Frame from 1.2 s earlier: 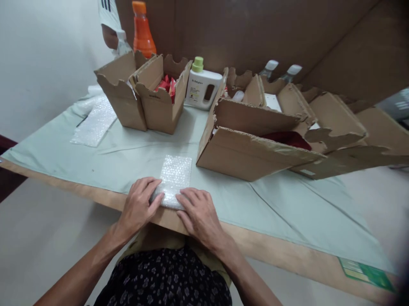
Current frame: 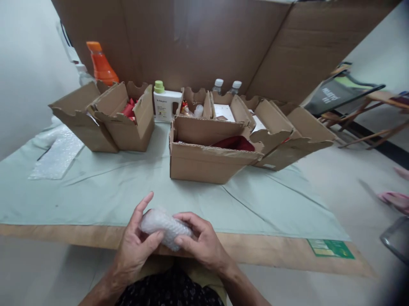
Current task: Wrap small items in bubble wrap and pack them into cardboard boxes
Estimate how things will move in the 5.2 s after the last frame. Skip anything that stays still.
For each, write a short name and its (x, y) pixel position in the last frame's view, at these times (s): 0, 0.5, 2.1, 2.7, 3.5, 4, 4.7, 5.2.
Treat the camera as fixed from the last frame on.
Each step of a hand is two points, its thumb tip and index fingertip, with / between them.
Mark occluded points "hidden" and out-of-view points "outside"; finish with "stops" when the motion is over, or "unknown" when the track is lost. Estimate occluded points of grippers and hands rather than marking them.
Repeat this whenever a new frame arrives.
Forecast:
bubble wrap strip: (165, 228) (289, 137) (176, 210) (180, 202) (158, 171) (164, 162) (148, 140) (155, 121)
cardboard box with dark red packets: (210, 155) (214, 155) (165, 193) (177, 196) (167, 170) (170, 160) (158, 145) (161, 127)
left hand: (157, 226)/(145, 193) (180, 168)/(186, 165) (137, 217)/(129, 199) (137, 197)/(135, 176) unknown
right hand: (177, 234)/(175, 215) (296, 148)/(295, 137) (200, 216)/(199, 198) (204, 242)/(209, 218) (187, 200)/(186, 181) (184, 196)/(187, 175) (172, 191)/(175, 165) (175, 181)/(176, 163)

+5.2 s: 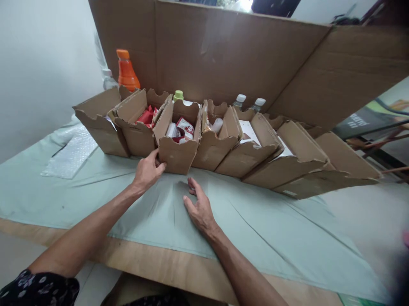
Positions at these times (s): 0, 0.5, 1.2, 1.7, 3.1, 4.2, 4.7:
bubble wrap strip: (171, 131) (175, 121) stops
cardboard box with dark red packets: (179, 140) (178, 127) stops
cardboard box with bright red snack bags: (142, 125) (142, 125) (137, 131) (176, 206) (217, 174) stops
long bubble wrap strip: (70, 156) (70, 156) (70, 156) (70, 156) (77, 149) (132, 209) (215, 226)
short bubble wrap sheet: hidden hidden hidden hidden (76, 155) (127, 219) (134, 212)
left hand: (163, 163)/(163, 153) (169, 182)/(164, 161) (114, 178)/(107, 166) unknown
right hand: (185, 197)/(188, 178) (186, 198)/(185, 181) (140, 139)/(132, 140) (247, 219)/(246, 195) (235, 212)/(238, 199) (177, 223)/(174, 225) (265, 249)/(260, 244)

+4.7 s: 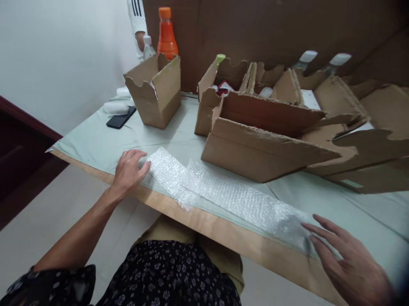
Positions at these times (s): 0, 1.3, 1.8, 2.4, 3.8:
long bubble wrap strip: (246, 202) (240, 203) (244, 205) (240, 203) (229, 265)
short bubble wrap sheet: (169, 176) (129, 153) stops
left hand: (149, 164)/(149, 159) (194, 174)/(191, 170) (187, 175)/(185, 162) (216, 206)/(218, 200) (220, 177)/(223, 178)
right hand: (306, 232)/(298, 228) (298, 220)/(298, 218) (306, 223)/(315, 212) (268, 223)/(263, 209) outside

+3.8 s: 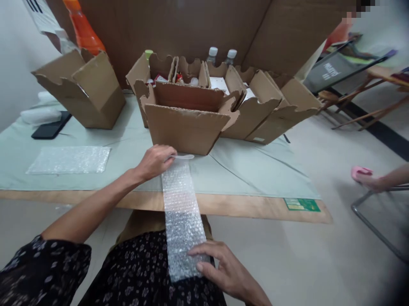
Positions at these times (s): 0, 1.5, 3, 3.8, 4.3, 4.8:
long bubble wrap strip: (182, 217) (177, 178) (178, 180) (173, 183) (190, 184) (261, 97)
left hand: (171, 156)/(175, 157) (166, 207)/(166, 186) (169, 188)/(174, 177) (168, 184)/(163, 167) (177, 183)/(182, 158) (165, 130)/(173, 128)
right hand: (197, 263)/(187, 255) (185, 207)/(178, 203) (188, 191)/(183, 181) (187, 192)/(181, 183) (203, 185)/(199, 180) (274, 92)/(272, 85)

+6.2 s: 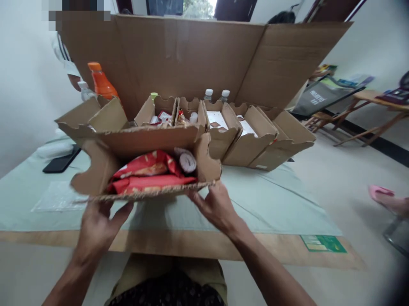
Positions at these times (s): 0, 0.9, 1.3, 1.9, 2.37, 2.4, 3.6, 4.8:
cardboard box with bright red snack bags: (148, 168) (144, 181) (128, 161) (120, 146) (126, 129) stops
long bubble wrap strip: (186, 160) (167, 189) (138, 173) (129, 159) hidden hidden hidden hidden
cardboard box with pale purple packs: (93, 119) (93, 119) (93, 119) (93, 119) (93, 119) (93, 119) (118, 166) (193, 159)
left hand: (134, 204)/(125, 192) (128, 201)/(114, 186) (130, 195)/(120, 175) (122, 174)/(114, 166) (124, 151)/(120, 147) (124, 152)/(118, 147) (150, 154)/(148, 161) (129, 183)/(127, 176)

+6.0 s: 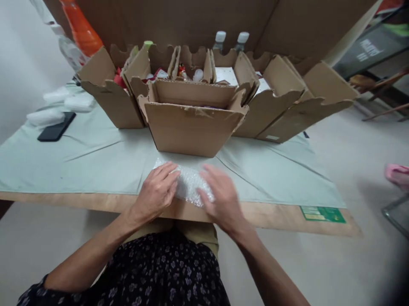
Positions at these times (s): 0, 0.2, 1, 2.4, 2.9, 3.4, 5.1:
short bubble wrap sheet: (185, 183) (183, 182) (186, 182) (192, 94) (197, 102) (196, 100) (73, 151)
cardboard box with pale purple packs: (194, 121) (194, 121) (194, 121) (194, 121) (194, 121) (194, 121) (67, 157)
left hand: (173, 180)/(181, 173) (173, 185)/(175, 168) (158, 181)/(161, 171) unknown
right hand: (198, 187)/(194, 172) (178, 200)/(178, 177) (231, 198)/(227, 186) (213, 103)/(234, 116) (226, 94)/(230, 94) (227, 79)/(228, 99) (108, 133)/(109, 105)

